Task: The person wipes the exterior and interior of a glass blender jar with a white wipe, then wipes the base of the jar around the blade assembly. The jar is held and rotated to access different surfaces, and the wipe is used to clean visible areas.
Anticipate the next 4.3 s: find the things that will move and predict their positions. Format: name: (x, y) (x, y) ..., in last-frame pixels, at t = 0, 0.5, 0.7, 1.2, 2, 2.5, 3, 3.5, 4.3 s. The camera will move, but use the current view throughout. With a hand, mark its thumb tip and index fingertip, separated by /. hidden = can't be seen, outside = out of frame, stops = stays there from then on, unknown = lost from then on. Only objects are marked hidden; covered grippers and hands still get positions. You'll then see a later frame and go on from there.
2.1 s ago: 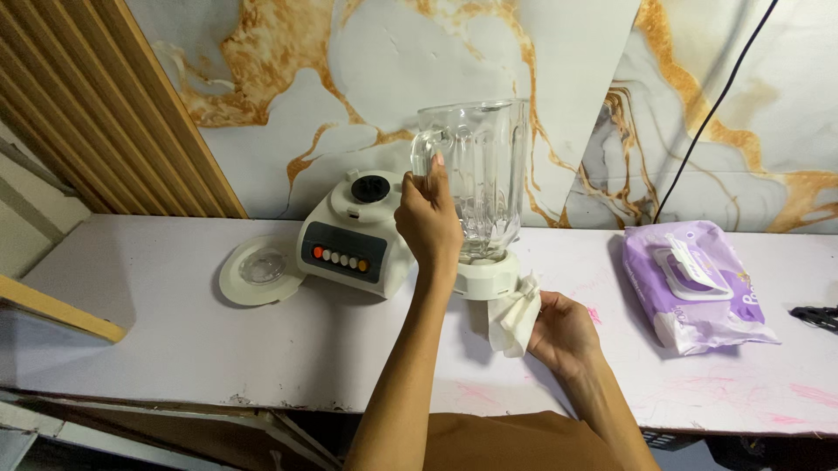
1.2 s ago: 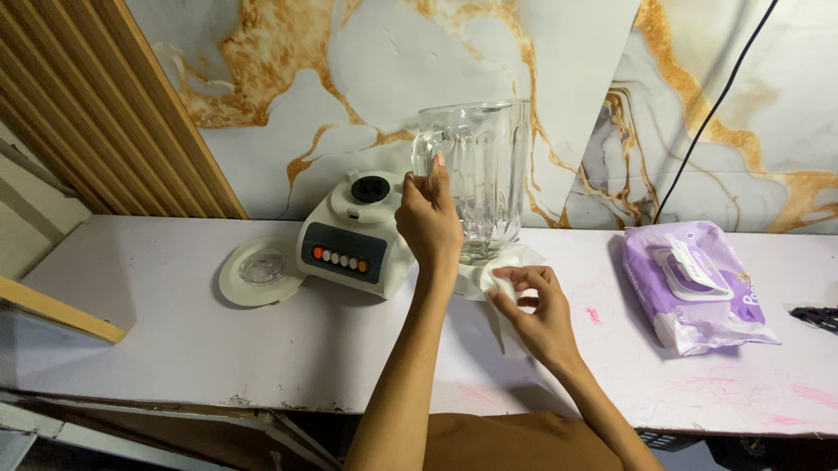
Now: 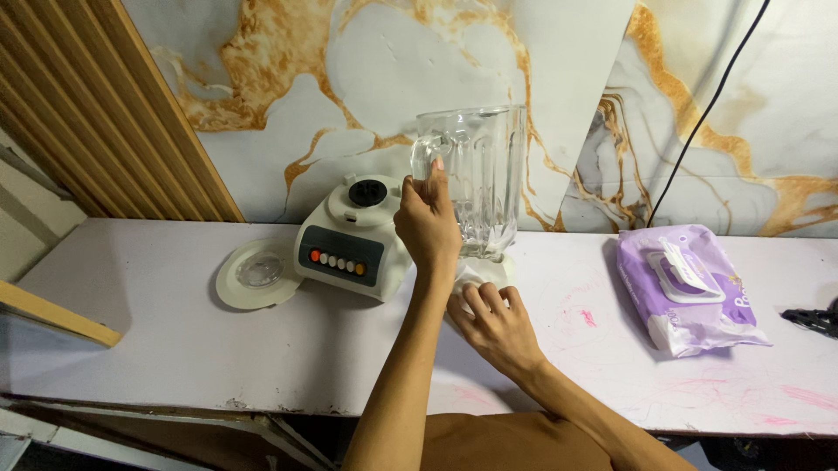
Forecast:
white wipe: (477, 279) (475, 279) (475, 276) (474, 274) (476, 275) (474, 276) (473, 275) (473, 289) (515, 274)
right hand: (474, 314)/(460, 297) (474, 320)/(453, 299) (470, 316)/(456, 295) (463, 311)/(460, 285) (461, 307)/(461, 290) (470, 312)/(460, 297) (458, 311)/(460, 292) (477, 295)/(473, 275) (516, 259)/(509, 257)

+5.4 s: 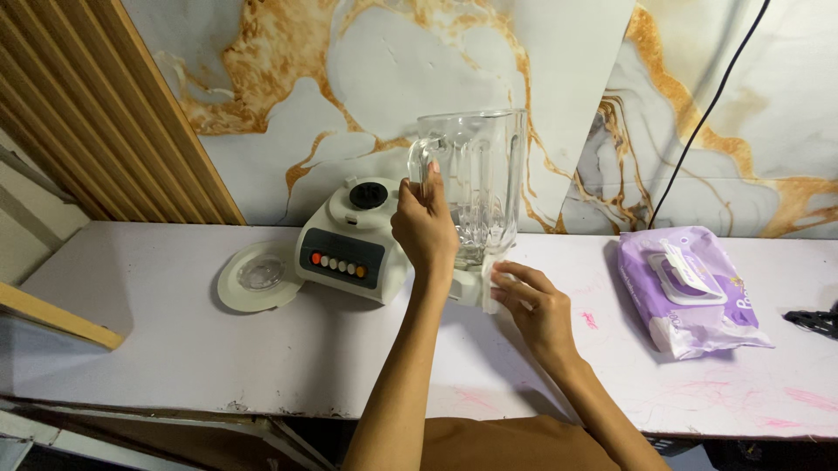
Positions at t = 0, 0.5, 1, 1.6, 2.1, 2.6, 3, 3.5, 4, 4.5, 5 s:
white wipe: (494, 283) (484, 281) (471, 284) (512, 278) (513, 277) (511, 275) (506, 274) (510, 286) (506, 294) (508, 275) (512, 290)
left hand: (435, 168)/(432, 197) (436, 169)/(432, 196) (435, 169)/(431, 197) (432, 168)/(429, 198) (424, 184)/(416, 207) (401, 190)/(402, 205) (395, 200)/(391, 197) (393, 185)/(411, 216) (386, 185)/(411, 209) (394, 185)/(413, 206) (395, 184)/(411, 205)
right hand: (497, 293)/(491, 275) (460, 308)/(450, 288) (478, 299)/(471, 284) (513, 273)/(508, 278) (513, 267)/(505, 280) (510, 260)/(502, 252) (505, 261)/(500, 251) (513, 273)/(507, 271) (509, 278)/(499, 283) (502, 251)/(486, 267) (507, 262)/(499, 270)

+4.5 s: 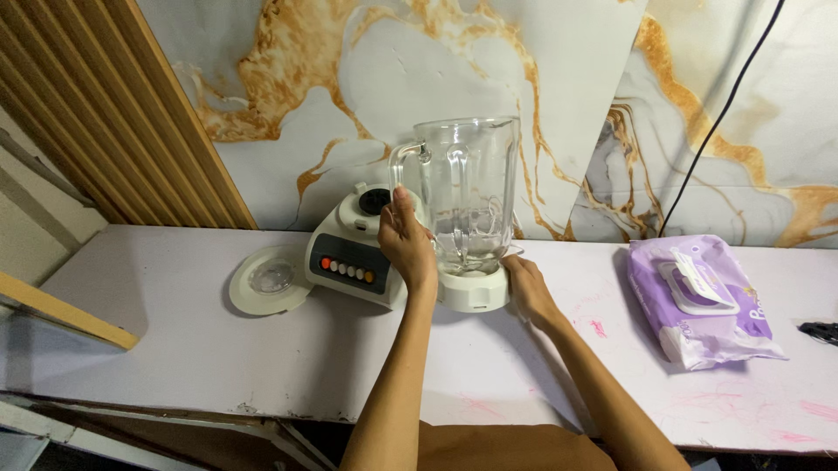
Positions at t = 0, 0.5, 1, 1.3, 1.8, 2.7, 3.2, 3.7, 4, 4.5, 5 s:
glass blender jar: (469, 212) (468, 211) (470, 211) (470, 211) (470, 212) (481, 217) (490, 218) stops
white wipe: (513, 281) (518, 296) (494, 296) (470, 292) (468, 285) (525, 304) (594, 258) (491, 260) (504, 225) (511, 164) (498, 210)
left hand: (401, 192)/(419, 212) (402, 190)/(418, 211) (408, 190)/(423, 214) (409, 191)/(422, 215) (409, 189)/(423, 220) (415, 187)/(423, 217) (426, 187)/(435, 212) (440, 185)/(442, 216) (444, 184)/(446, 213) stops
right hand: (507, 257)/(491, 272) (513, 268)/(504, 276) (493, 305)/(488, 290) (469, 312)/(465, 272) (468, 298)/(462, 265) (534, 280)/(522, 288) (610, 239)/(609, 242) (468, 289)/(474, 245) (472, 256)/(485, 209) (483, 196)/(504, 146) (469, 239)/(490, 193)

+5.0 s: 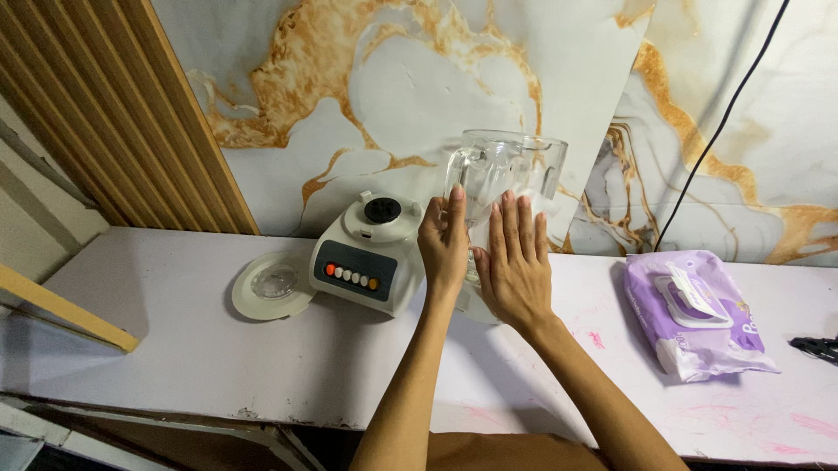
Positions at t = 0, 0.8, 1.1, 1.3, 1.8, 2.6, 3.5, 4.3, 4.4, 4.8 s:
white wipe: (508, 220) (528, 162) (534, 172) (534, 181) (549, 179) (505, 137) (475, 187) (453, 207) (445, 210) (481, 219)
left hand: (458, 191)/(460, 225) (459, 191)/(462, 222) (455, 192)/(459, 224) (454, 191)/(456, 225) (449, 193)/(453, 225) (432, 199)/(467, 212) (423, 209)/(462, 215) (410, 211)/(437, 196) (410, 209)/(443, 197) (448, 201)/(466, 197)
right hand: (478, 247)/(500, 204) (492, 191)/(522, 144) (495, 199)/(525, 170) (497, 210)/(537, 177) (517, 201)/(551, 167) (473, 160)/(474, 139) (456, 207)/(462, 183) (472, 173)/(444, 206) (462, 181)/(443, 215) (463, 232)/(460, 236)

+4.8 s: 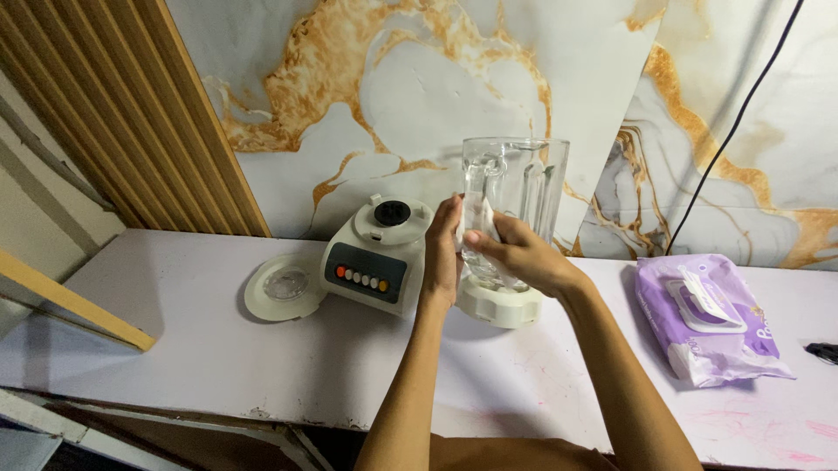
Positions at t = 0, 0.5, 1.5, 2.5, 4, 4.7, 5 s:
white wipe: (486, 222) (496, 228) (479, 266) (479, 261) (489, 268) (522, 227) (530, 188)
left hand: (453, 204)/(471, 200) (477, 203)/(493, 200) (473, 200)/(485, 197) (471, 202)/(486, 202) (456, 197)/(476, 198) (464, 200)/(478, 195) (467, 200)/(479, 196)
right hand: (468, 235)/(466, 239) (478, 244)/(477, 247) (472, 272)/(483, 253) (466, 273)/(478, 245) (502, 274)/(493, 250) (495, 255)/(503, 216) (501, 224)/(510, 180)

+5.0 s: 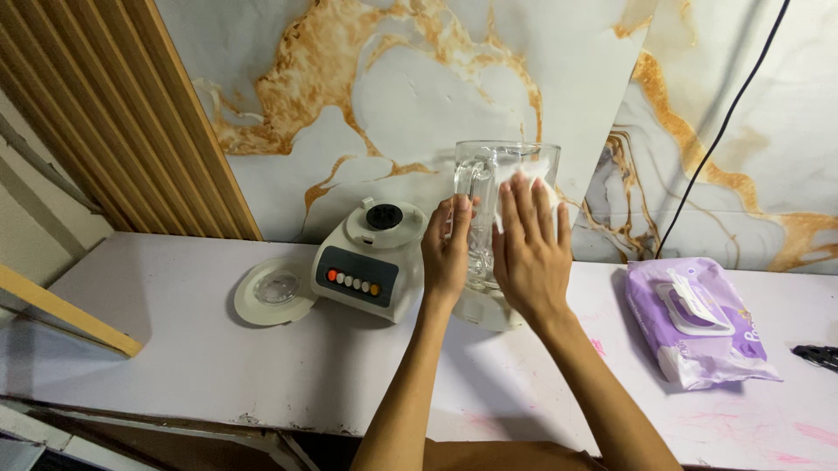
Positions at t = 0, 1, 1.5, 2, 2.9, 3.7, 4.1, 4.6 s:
white wipe: (526, 192) (536, 179) (563, 228) (506, 233) (512, 189) (505, 226) (515, 195) (520, 170)
left hand: (463, 203)/(475, 200) (462, 202)/(478, 199) (463, 204)/(478, 202) (451, 203)/(467, 204) (454, 203)/(455, 202) (452, 207)/(465, 213) stops
right hand: (497, 228)/(507, 184) (519, 199)/(502, 160) (559, 228)/(561, 220) (477, 263)/(488, 218) (484, 221)/(481, 182) (481, 262)/(479, 220) (478, 230)/(482, 185) (482, 201)/(498, 154)

